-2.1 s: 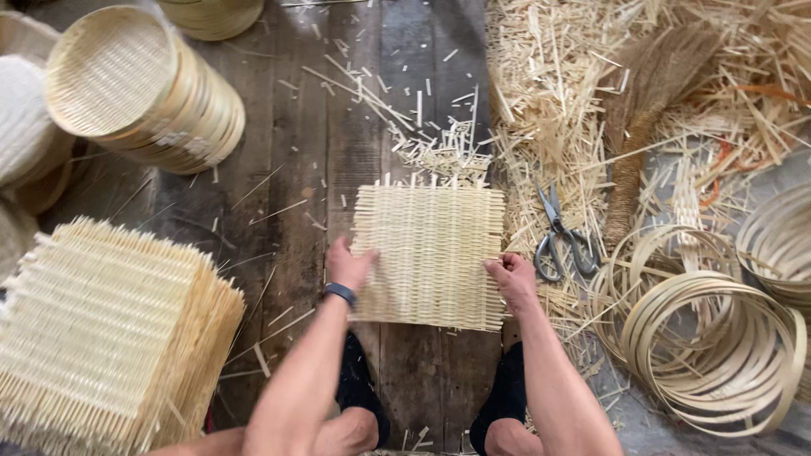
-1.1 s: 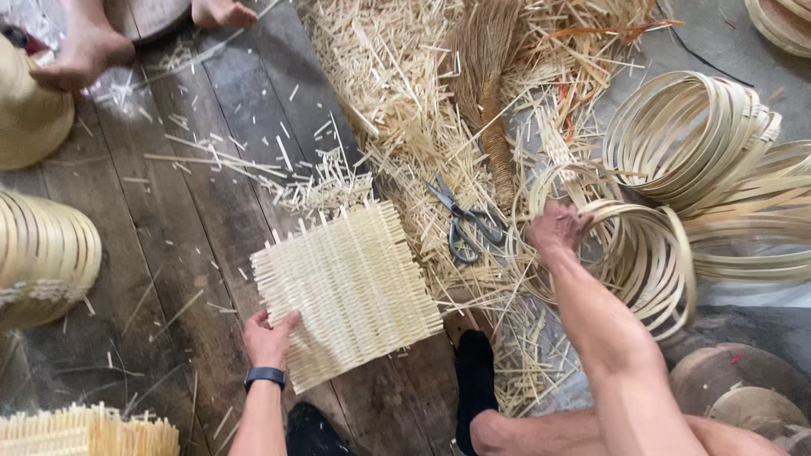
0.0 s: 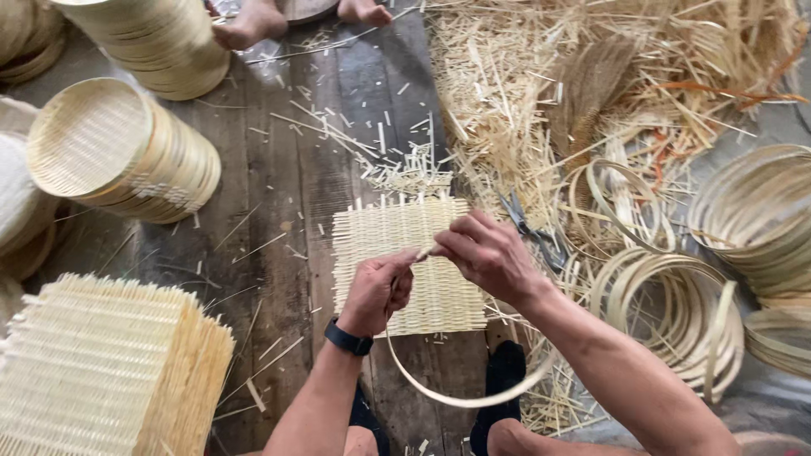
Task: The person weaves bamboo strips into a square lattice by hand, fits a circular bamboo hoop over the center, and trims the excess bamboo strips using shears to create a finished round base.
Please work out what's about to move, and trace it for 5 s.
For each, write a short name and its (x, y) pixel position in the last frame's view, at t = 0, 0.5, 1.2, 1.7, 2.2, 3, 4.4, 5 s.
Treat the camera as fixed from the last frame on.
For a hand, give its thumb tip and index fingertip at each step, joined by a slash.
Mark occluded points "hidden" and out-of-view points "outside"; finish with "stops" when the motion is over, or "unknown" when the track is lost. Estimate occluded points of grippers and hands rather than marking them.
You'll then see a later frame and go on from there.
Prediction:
bamboo hoop: (466, 329) (464, 358) (411, 289) (406, 268) (412, 271) (408, 269) (404, 244) (406, 246)
left hand: (408, 252)/(415, 270) (402, 250)/(410, 296) (332, 240)/(330, 263) (348, 265)/(341, 257) (353, 275)/(348, 271) (350, 276)/(346, 275) (390, 194)/(392, 195) (398, 185)/(388, 206)
right hand: (434, 252)/(436, 235) (416, 284)/(422, 282) (487, 223)/(482, 247) (463, 259)/(469, 254) (465, 266)/(474, 259) (463, 262)/(470, 258) (407, 190)/(403, 185) (427, 193)/(436, 205)

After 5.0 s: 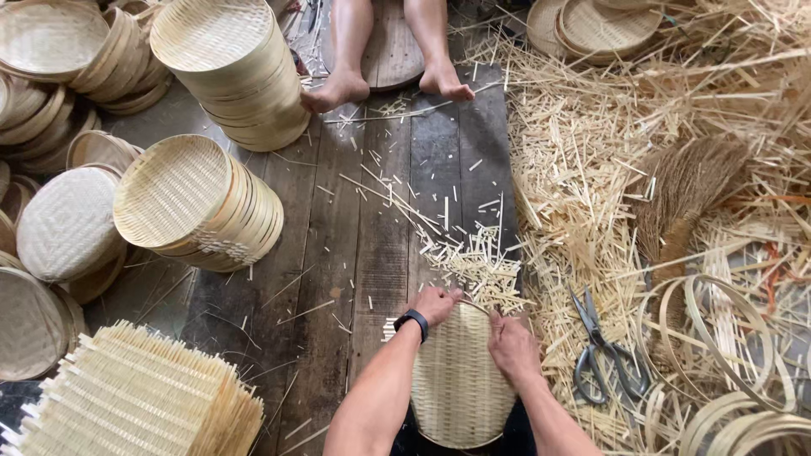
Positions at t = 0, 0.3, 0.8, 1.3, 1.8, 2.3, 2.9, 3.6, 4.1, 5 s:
woven bamboo mat: (461, 375) (462, 376) (463, 378) (448, 373) (449, 394) (455, 390) (466, 400) (472, 405) (474, 407) (481, 402)
bamboo hoop: (461, 374) (462, 376) (463, 378) (447, 370) (445, 394) (453, 392) (465, 399) (471, 404) (472, 403) (479, 401)
metal shears: (601, 350) (601, 350) (601, 350) (601, 350) (601, 350) (596, 363) (554, 390) (557, 384) (554, 389) (559, 381)
round wooden mold: hidden hidden hidden hidden (444, 390) (454, 389) (466, 396) (474, 402) (475, 402) (483, 402)
left hand: (461, 291)/(446, 309) (460, 294)/(446, 308) (432, 304)/(426, 317) (439, 316)/(407, 323) outside/(435, 442) (478, 426)/(462, 350) (496, 434)/(456, 359) (472, 452)/(495, 373) (514, 433)/(458, 358) outside/(507, 370)
right hand: (494, 313)/(501, 323) (497, 310)/(500, 329) (498, 312)/(502, 336) (606, 342)/(595, 326) (586, 412)/(596, 402) (580, 403)/(598, 399) (551, 405)/(573, 383) (558, 395)/(574, 379) (557, 401)/(582, 381) (571, 387)/(582, 381)

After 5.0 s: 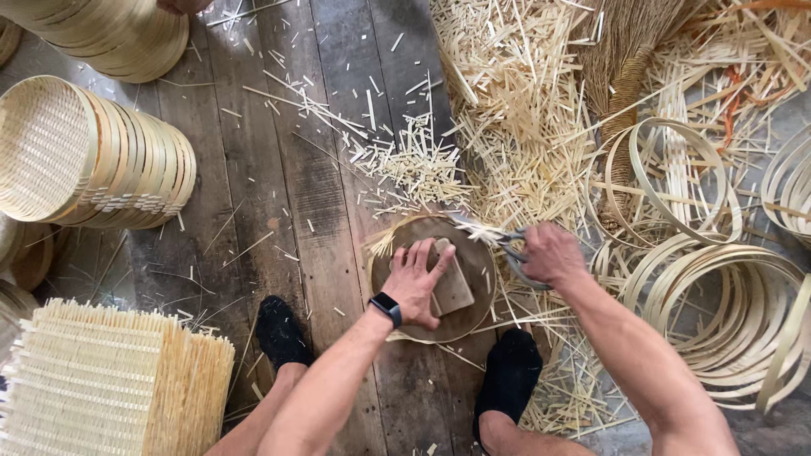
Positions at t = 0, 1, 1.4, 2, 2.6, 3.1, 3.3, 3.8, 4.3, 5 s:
bamboo hoop: (431, 277) (428, 279) (428, 277) (431, 277) (429, 276) (432, 278) (434, 283) (437, 285) (438, 287) (440, 294)
metal shears: (509, 243) (508, 247) (506, 243) (507, 242) (505, 240) (501, 238) (507, 235) (548, 224) (540, 232) (540, 232)
round wooden mold: (435, 277) (431, 279) (429, 275) (432, 276) (431, 275) (434, 277) (435, 283) (437, 287) (437, 291) (440, 294)
left hand: (433, 326)/(451, 243) (441, 321)/(452, 253) (473, 288)/(424, 235) (456, 313)/(452, 246) (472, 289)/(415, 230) (456, 319)/(447, 237) (448, 331)/(461, 247) (455, 255)/(440, 227) (445, 230)/(438, 225) (390, 269)/(382, 265)
right hand: (523, 246)/(535, 238) (513, 256)/(537, 242) (511, 250)/(532, 236) (515, 249)/(530, 240) (509, 245)/(527, 227) (508, 254)/(531, 235) (514, 249)/(538, 237) (539, 245)/(579, 221) (487, 263)/(496, 268) (501, 289)/(499, 293)

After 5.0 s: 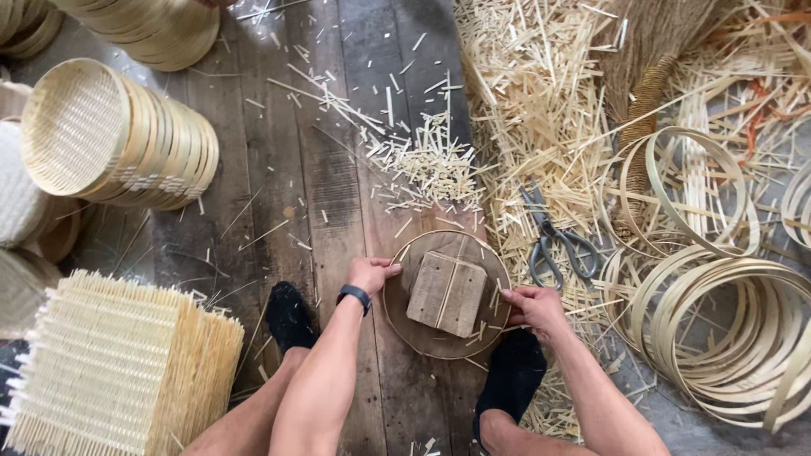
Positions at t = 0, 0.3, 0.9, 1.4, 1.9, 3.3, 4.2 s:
woven bamboo mat: hidden hidden hidden (413, 239) (452, 230) (426, 285) (406, 265)
bamboo hoop: (446, 294) (447, 287) (440, 273) (419, 246) (454, 229) (427, 283) (407, 264)
round wooden mold: (446, 294) (446, 283) (439, 270) (428, 250) (454, 247) hidden (427, 250)
left hand: (398, 269)/(390, 264) (386, 269)/(395, 272) (416, 316)/(421, 313) (391, 277)/(390, 279) (432, 234)/(430, 214) (423, 259)/(399, 220) (376, 212)/(362, 202)
right hand: (506, 293)/(504, 297) (509, 293)/(500, 294) (489, 303)/(498, 288) (466, 269)/(490, 245) (479, 232)/(446, 233) (430, 267)/(446, 227) (452, 299)/(462, 280)

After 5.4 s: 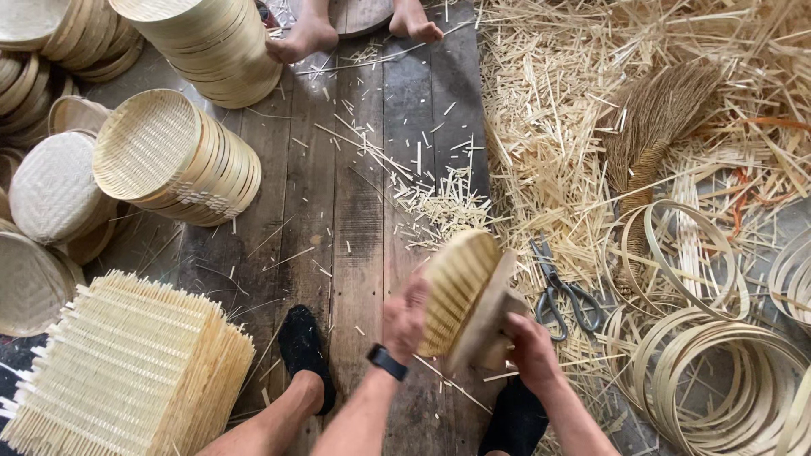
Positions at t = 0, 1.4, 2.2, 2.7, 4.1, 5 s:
woven bamboo mat: (454, 291) (130, 142) (138, 147) (168, 152) stops
bamboo hoop: (456, 293) (130, 142) (138, 147) (168, 152) stops
round wooden mold: (488, 317) (502, 343) (492, 327) (461, 307) hidden hidden
woven bamboo mat: (108, 361) (108, 361) (108, 361) (73, 414) (437, 306) (447, 335)
left hand: (422, 290)/(436, 283) (183, 197)/(183, 179) (185, 191)/(187, 184) (193, 389)/(121, 345) (381, 308)/(374, 299) (370, 299)/(337, 284)
right hand: (513, 317)/(506, 308) (525, 275)/(512, 270) (479, 209)/(477, 213) (448, 365)/(446, 370) (499, 310)/(502, 311) (707, 298)/(700, 299)

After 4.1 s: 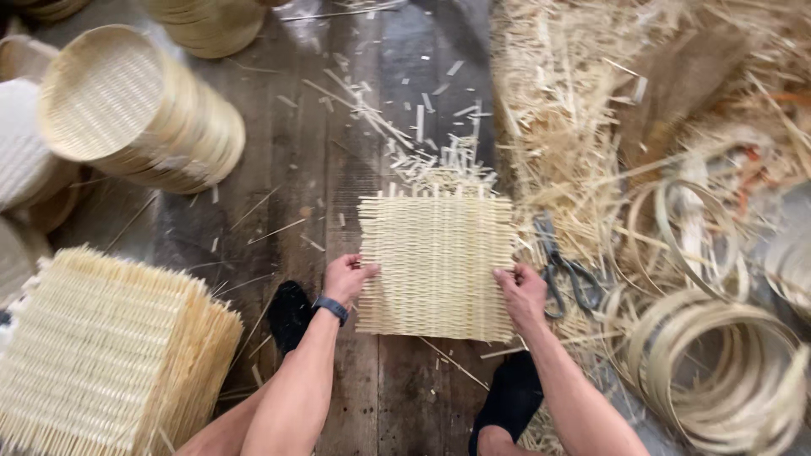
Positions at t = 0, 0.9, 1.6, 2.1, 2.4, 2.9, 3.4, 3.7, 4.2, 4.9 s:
woven bamboo mat: (435, 266) (446, 291) stops
bamboo hoop: hidden (714, 220) outside (474, 320) (497, 308) (483, 392) (445, 316) (443, 295) (451, 282) (449, 240)
left hand: (375, 268)/(367, 259) (364, 258)/(329, 242) (406, 251)/(404, 241) (419, 225)/(439, 230) (407, 254)/(434, 259) (429, 253)/(434, 287) (365, 233)/(388, 254) (370, 225)/(381, 243) (371, 200)/(370, 227) (349, 213)/(360, 237)
right hand: (495, 271)/(498, 273) (706, 261)/(698, 262) outside (560, 360)/(562, 320) (538, 218)/(529, 215) (447, 294)/(458, 290) (488, 245)/(482, 233) (545, 230)/(521, 242) (560, 226)/(528, 245) (556, 234)/(524, 258)

